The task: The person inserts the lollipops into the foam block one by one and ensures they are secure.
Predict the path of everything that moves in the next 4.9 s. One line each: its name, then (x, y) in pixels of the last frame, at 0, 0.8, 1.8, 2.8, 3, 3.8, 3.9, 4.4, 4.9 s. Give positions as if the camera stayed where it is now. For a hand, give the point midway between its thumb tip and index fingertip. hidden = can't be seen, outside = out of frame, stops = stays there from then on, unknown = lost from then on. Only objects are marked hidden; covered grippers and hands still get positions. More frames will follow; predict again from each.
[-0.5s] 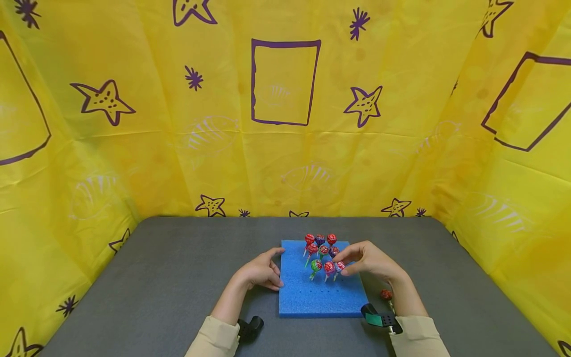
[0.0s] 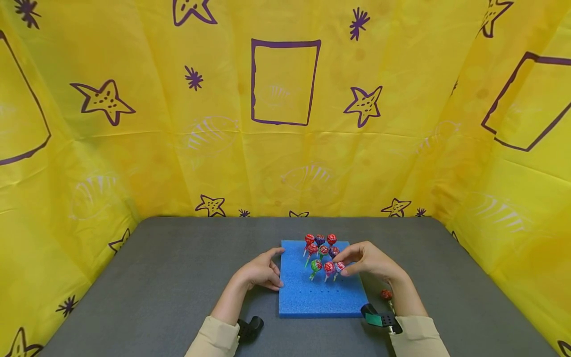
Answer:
dark red lollipop: (386, 296) (386, 296) (386, 296) (385, 297) (385, 297) (385, 295) (384, 294) (378, 281) (375, 268)
right hand: (335, 269) (345, 266) (371, 275) (380, 290) (380, 293) (379, 294) (379, 293) (374, 283) (372, 270)

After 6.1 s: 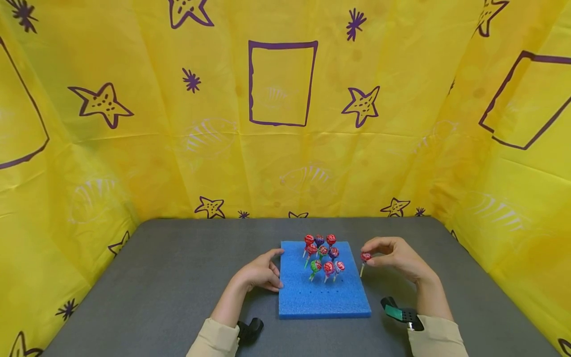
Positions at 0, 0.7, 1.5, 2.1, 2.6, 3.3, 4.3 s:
dark red lollipop: (366, 258) (354, 260) (349, 263) (351, 265) (351, 266) stops
right hand: (364, 260) (353, 262) (347, 264) (348, 267) (349, 269) stops

